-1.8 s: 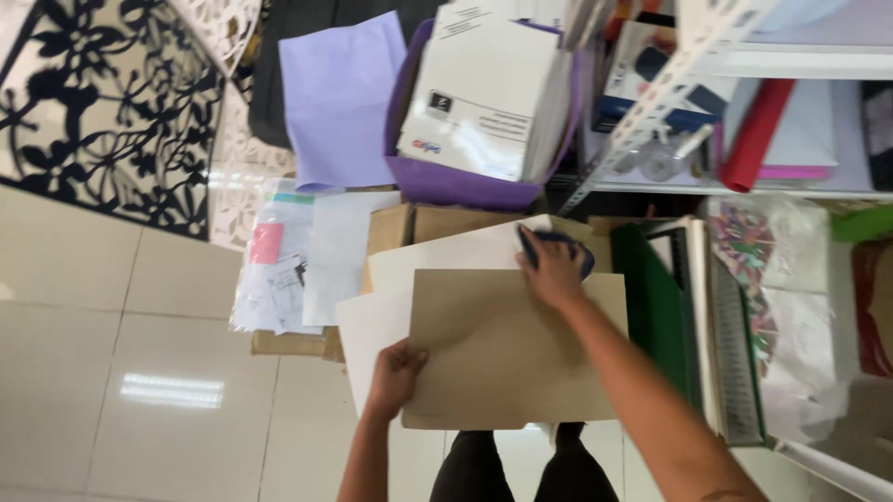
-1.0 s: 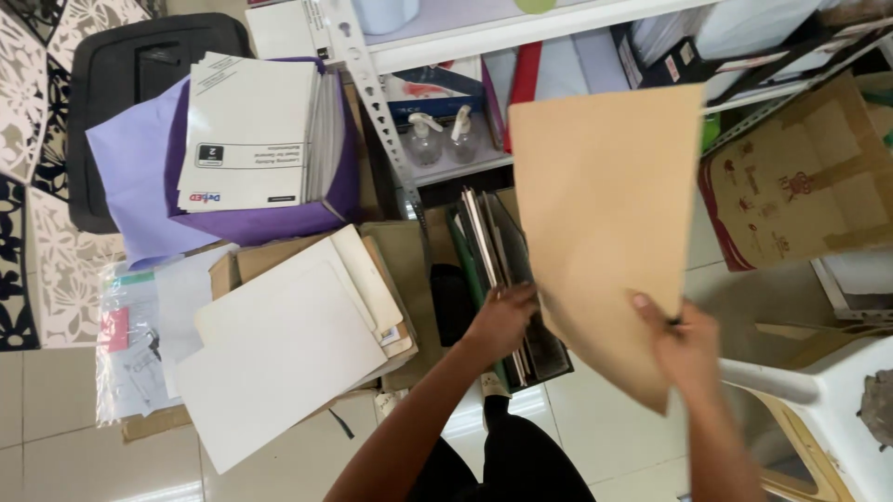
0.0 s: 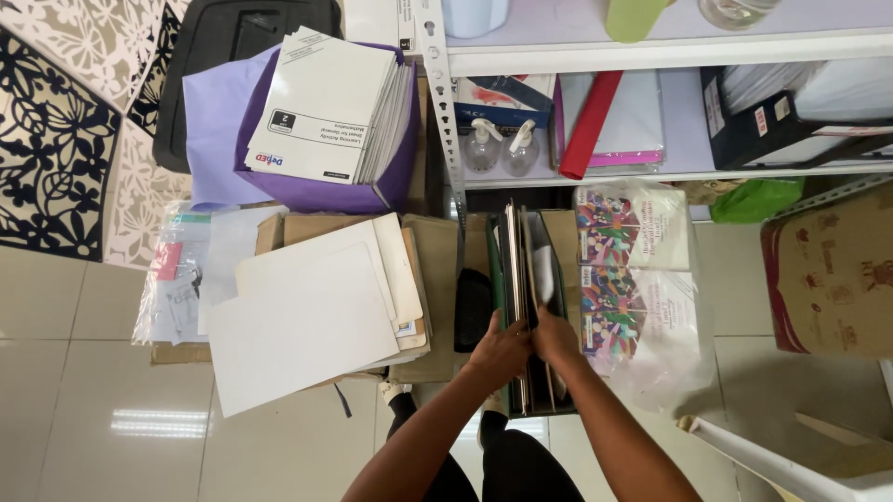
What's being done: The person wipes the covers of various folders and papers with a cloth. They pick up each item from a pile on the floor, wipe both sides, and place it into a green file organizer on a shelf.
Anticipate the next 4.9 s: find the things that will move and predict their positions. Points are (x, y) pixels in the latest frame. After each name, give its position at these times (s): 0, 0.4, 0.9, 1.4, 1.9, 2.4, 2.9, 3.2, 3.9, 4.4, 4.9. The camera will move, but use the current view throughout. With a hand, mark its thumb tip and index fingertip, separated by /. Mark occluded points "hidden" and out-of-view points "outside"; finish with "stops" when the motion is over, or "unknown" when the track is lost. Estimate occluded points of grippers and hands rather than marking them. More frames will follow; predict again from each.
grey and navy wiping cloth: (543, 279) (547, 316) (537, 333) (554, 369) (472, 356) (494, 366) (496, 359) (485, 368) (371, 342) (368, 294) (326, 317)
white folder: (301, 329) (301, 329) (301, 329) (301, 329) (301, 329) (301, 329) (301, 329) (301, 329) (335, 347) (360, 302) (391, 302)
bunch of folders and notebooks: (516, 300) (523, 301) (518, 302) (528, 296) (519, 310) (522, 308) (523, 304) (518, 306) (537, 308) stops
left hand: (520, 376)/(528, 351) (510, 367)/(527, 357) (513, 364)/(526, 347) (545, 374)/(535, 326) (488, 316)/(486, 316) (522, 335)/(495, 289) (525, 337)/(496, 291) (506, 341)/(489, 323) (313, 335)/(308, 333) (267, 333)/(264, 330) (280, 334)/(272, 328)
right hand: (536, 331)/(540, 308) (529, 339)/(551, 309) (532, 325)/(540, 326) (568, 336)/(559, 337) (548, 251)/(538, 262) (526, 271)/(512, 293) (543, 293)/(540, 313) (507, 323)/(529, 314) (367, 349)/(379, 340) (362, 302)/(381, 301) (302, 331)/(305, 293)

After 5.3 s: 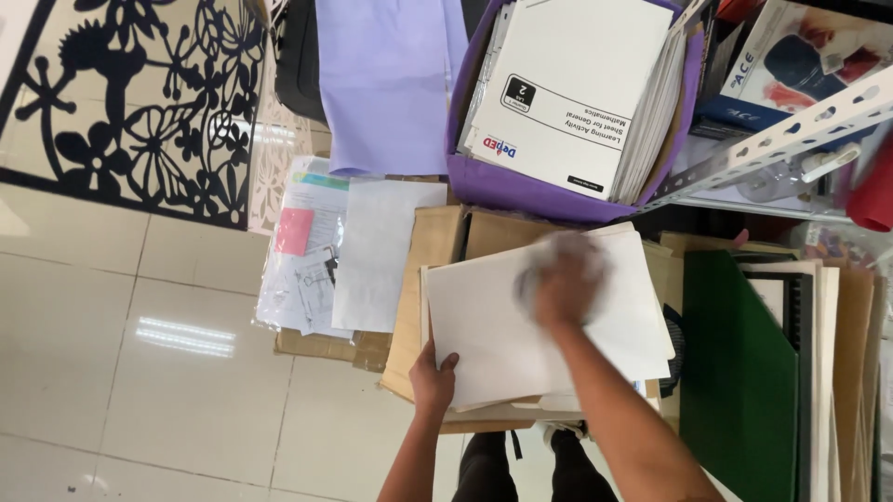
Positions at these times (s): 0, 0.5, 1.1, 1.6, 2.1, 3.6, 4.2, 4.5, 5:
grey and navy wiping cloth: (561, 279) (645, 361) (570, 400) (709, 372) (560, 348) (878, 471) outside outside outside
white folder: (544, 318) (544, 320) (617, 385) (570, 344) (558, 330) outside outside outside outside
bunch of folders and notebooks: (830, 376) (830, 376) (830, 376) (830, 376) (830, 376) (830, 376) (830, 376) (791, 376) (809, 378)
left hand: (452, 356)/(436, 334) (445, 347)/(446, 342) (468, 352)/(503, 351) (489, 382)/(485, 368) (482, 367)/(480, 364) (739, 490)/(754, 404) outside (841, 449)/(845, 411) (815, 454)/(825, 411)
right hand: (537, 277)/(549, 248) (629, 345)/(639, 319) (587, 431)/(568, 391) (706, 353)/(698, 353) (542, 379)/(526, 351) outside outside outside outside

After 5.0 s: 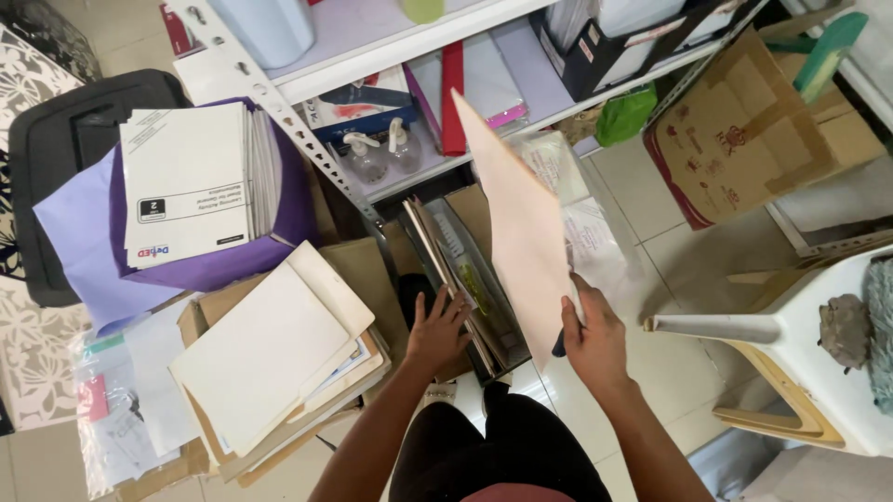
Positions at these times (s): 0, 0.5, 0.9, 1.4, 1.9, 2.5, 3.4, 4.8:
grey and navy wiping cloth: (569, 318) (532, 320) (517, 315) (506, 311) (485, 275) (320, 348) (326, 347) (311, 338)
white folder: (519, 230) (479, 243) (468, 259) (465, 264) (474, 282) hidden hidden hidden
off-white folder with fastener: (262, 358) (262, 358) (262, 358) (262, 358) (262, 358) (286, 348) (280, 345) (262, 386)
left hand: (472, 335)/(469, 302) (463, 337)/(467, 304) (459, 337)/(465, 304) (459, 343)/(461, 311) (383, 365)/(380, 335) (243, 352)/(213, 324) (248, 362)/(202, 325) (194, 398)/(215, 357)
right hand: (565, 302)/(573, 276) (523, 310)/(534, 282) (486, 284)/(490, 263) (485, 286)/(484, 277) (478, 285)/(490, 255) (322, 372)/(299, 342) (329, 371)/(308, 340) (312, 353)/(308, 321)

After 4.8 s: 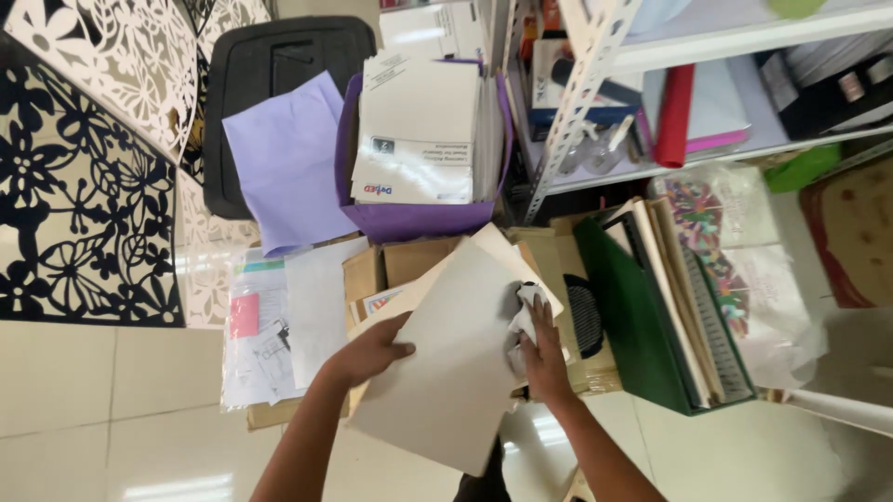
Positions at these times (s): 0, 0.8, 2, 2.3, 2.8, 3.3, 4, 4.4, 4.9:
grey and navy wiping cloth: (526, 321) outside outside outside outside outside outside outside outside
off-white folder with fastener: (446, 356) outside outside outside outside outside outside outside outside
bunch of folders and notebooks: (673, 300) (673, 300) (673, 300) (673, 300) (673, 300) (673, 300) (673, 300) (673, 300) (726, 299)
left hand: (413, 353)/(428, 315) outside outside outside outside outside outside outside (791, 392)/(759, 365)
right hand: (523, 336)/(526, 303) outside outside outside outside outside outside outside outside

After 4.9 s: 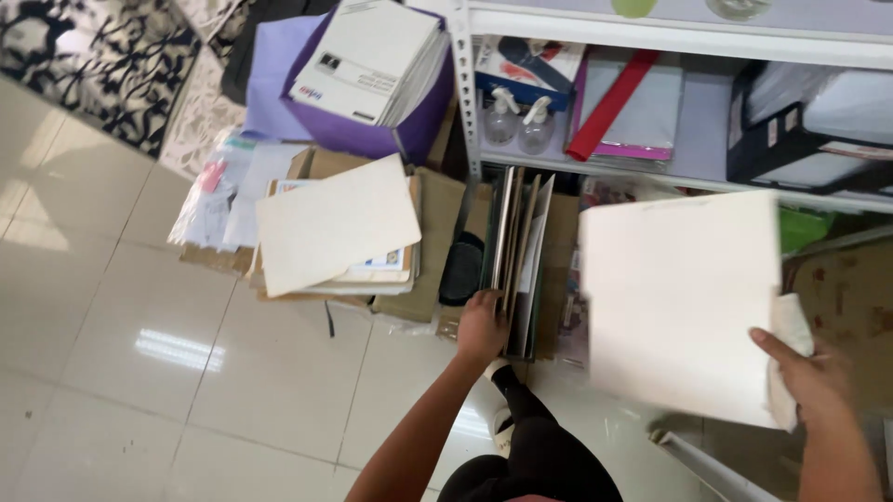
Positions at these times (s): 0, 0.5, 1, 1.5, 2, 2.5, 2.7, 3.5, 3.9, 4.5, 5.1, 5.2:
grey and navy wiping cloth: (790, 349) (668, 299) (580, 306) (618, 287) (549, 265) (498, 267) (448, 245) (378, 242) (297, 250) (262, 248) (256, 242) (238, 247)
off-white folder with fastener: (681, 304) (627, 268) (580, 247) (578, 269) (535, 272) (521, 266) (520, 236) (549, 278) stops
cream folder: (338, 223) (338, 223) (338, 223) (338, 223) (338, 223) (338, 223) (323, 234) (324, 238) (340, 240) (345, 247) (293, 201) (256, 205)
bunch of folders and notebooks: (513, 251) (494, 246) (488, 229) (485, 235) (487, 237) stops
left hand: (499, 313)/(496, 294) (495, 314)/(505, 291) (485, 316)/(488, 292) (480, 317)/(489, 290) (476, 318)/(485, 292) (434, 300)/(442, 276) (339, 268)/(321, 239) (272, 254)/(258, 251) (274, 264)/(271, 251) (256, 267)/(280, 261) (232, 235)/(278, 221) (172, 224)/(219, 203)
right hand: (742, 341)/(759, 339) (641, 298)/(653, 294) (553, 294)/(567, 287) (597, 293)/(617, 285) (538, 281)/(554, 252) (487, 272)/(506, 258) (445, 253)/(458, 224) (372, 255)/(380, 227) (291, 258)/(290, 226) (248, 258)/(257, 236) (244, 262)/(269, 225) (215, 282)/(249, 214)

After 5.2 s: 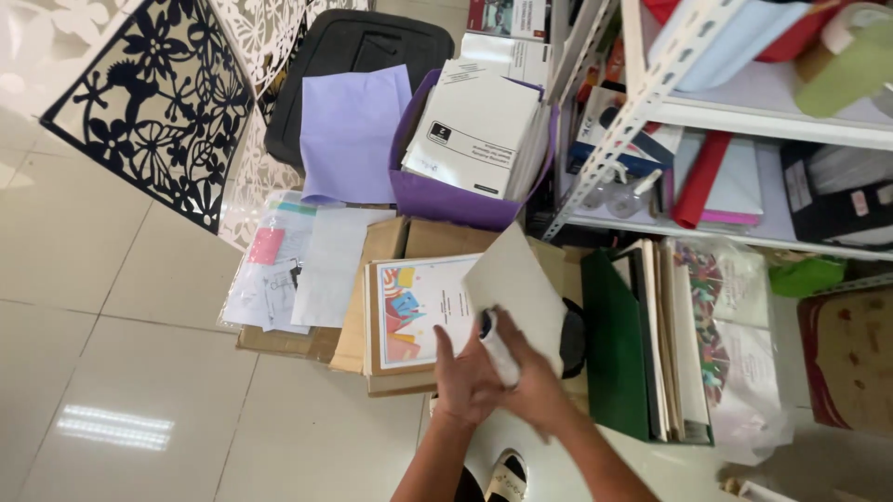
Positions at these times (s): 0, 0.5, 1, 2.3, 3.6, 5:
grey and navy wiping cloth: (497, 346) (773, 324) (504, 314) (626, 346) (844, 401) (842, 418)
cream folder: (516, 300) (591, 345) (478, 309) (488, 313) (870, 303) (820, 326)
bunch of folders and notebooks: (656, 335) (656, 335) (656, 335) (656, 335) (666, 311) (670, 315)
left hand: (435, 328)/(496, 303) (472, 361)/(461, 345) (426, 358)/(401, 333) (412, 342)/(406, 335) (668, 386)/(675, 360) (669, 384)/(676, 361)
right hand: (476, 388)/(501, 309) (723, 340)/(730, 317) (513, 330)/(514, 303) (640, 352)/(632, 333) (854, 357)/(850, 364) (846, 376)/(839, 372)

